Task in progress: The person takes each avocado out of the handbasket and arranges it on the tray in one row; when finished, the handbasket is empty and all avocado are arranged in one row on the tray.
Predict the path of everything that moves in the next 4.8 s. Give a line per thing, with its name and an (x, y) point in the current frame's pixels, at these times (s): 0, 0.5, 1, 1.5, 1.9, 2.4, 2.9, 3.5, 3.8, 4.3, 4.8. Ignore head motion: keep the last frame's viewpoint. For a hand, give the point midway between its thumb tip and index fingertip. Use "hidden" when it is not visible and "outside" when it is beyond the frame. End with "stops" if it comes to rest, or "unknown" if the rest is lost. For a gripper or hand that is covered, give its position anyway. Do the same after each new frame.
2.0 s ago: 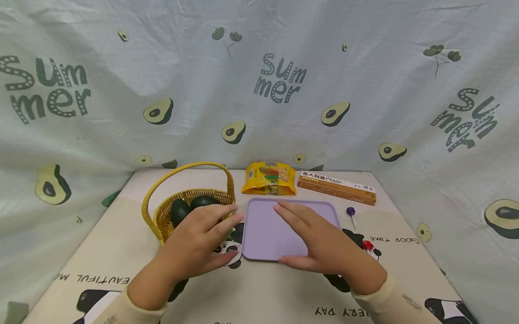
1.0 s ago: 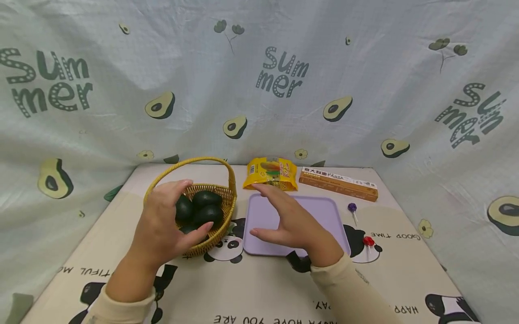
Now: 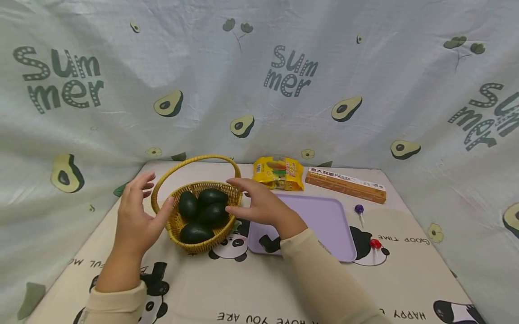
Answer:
dark green avocado: (214, 214) (214, 214) (214, 214) (214, 214) (214, 214) (214, 214) (215, 218) (213, 214) (208, 209) (212, 205) (224, 202)
left hand: (158, 186) (154, 196) (154, 202) stops
right hand: (222, 196) (212, 194) (208, 196) (203, 199) (201, 205) (201, 215) (202, 220) (199, 215) (194, 209) (199, 202) (213, 200)

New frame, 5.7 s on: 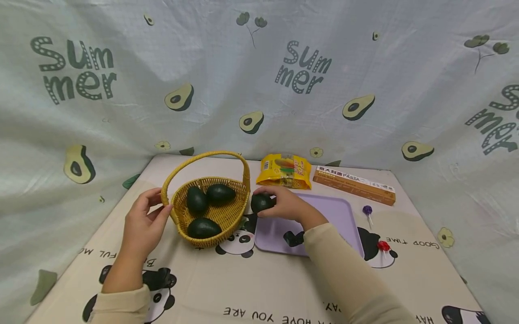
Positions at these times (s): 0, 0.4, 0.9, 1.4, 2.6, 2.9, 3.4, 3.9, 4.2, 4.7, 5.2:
dark green avocado: (263, 203) (266, 210) (267, 212) (268, 213) (265, 217) stops
right hand: (252, 204) (256, 210) (258, 213) (258, 212) (246, 197) (238, 194) (225, 194) (216, 201) (210, 204) (199, 212) (193, 219)

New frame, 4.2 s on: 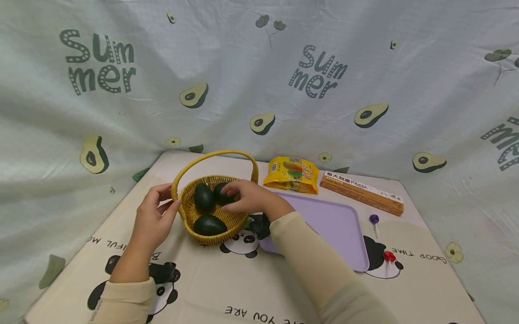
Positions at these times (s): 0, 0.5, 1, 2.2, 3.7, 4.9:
dark green avocado: (210, 225) (210, 225) (210, 225) (209, 225) (227, 200) (257, 195)
right hand: (218, 201) (207, 209) (201, 215) (195, 225) (215, 202) (251, 187)

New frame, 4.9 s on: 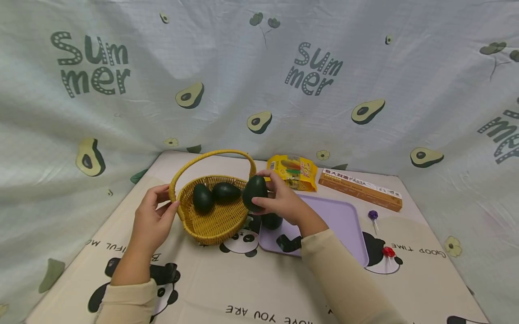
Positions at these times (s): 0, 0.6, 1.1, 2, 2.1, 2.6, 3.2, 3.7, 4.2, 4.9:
dark green avocado: (255, 194) (277, 195) (282, 199) (291, 206) (292, 207) (294, 213) (293, 217) stops
right hand: (249, 187) (266, 190) (271, 192) (281, 205) (283, 205) (286, 211) (285, 215) (286, 213) (282, 206) (268, 193)

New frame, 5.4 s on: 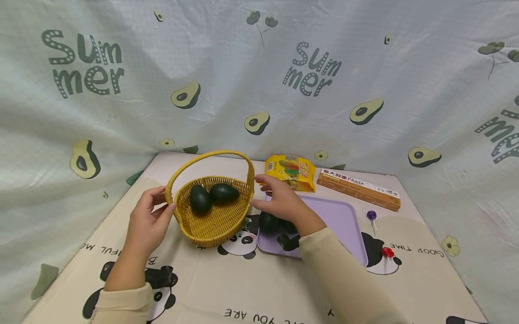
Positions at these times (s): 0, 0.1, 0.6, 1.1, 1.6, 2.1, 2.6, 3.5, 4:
right hand: (248, 190) (244, 189) (226, 186) (216, 186) (212, 188) (208, 194) (214, 200) (211, 195) (222, 192)

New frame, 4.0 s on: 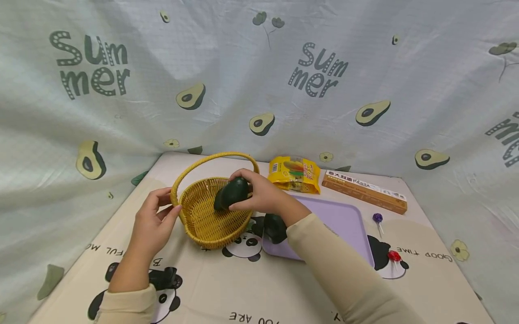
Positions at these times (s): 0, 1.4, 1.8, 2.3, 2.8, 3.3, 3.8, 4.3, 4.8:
dark green avocado: (234, 192) (292, 198) (307, 201) (317, 209) (321, 218) (321, 222) stops
right hand: (227, 194) (281, 189) (294, 195) (310, 203) (314, 213) (316, 217) (314, 216) (312, 209) (299, 202)

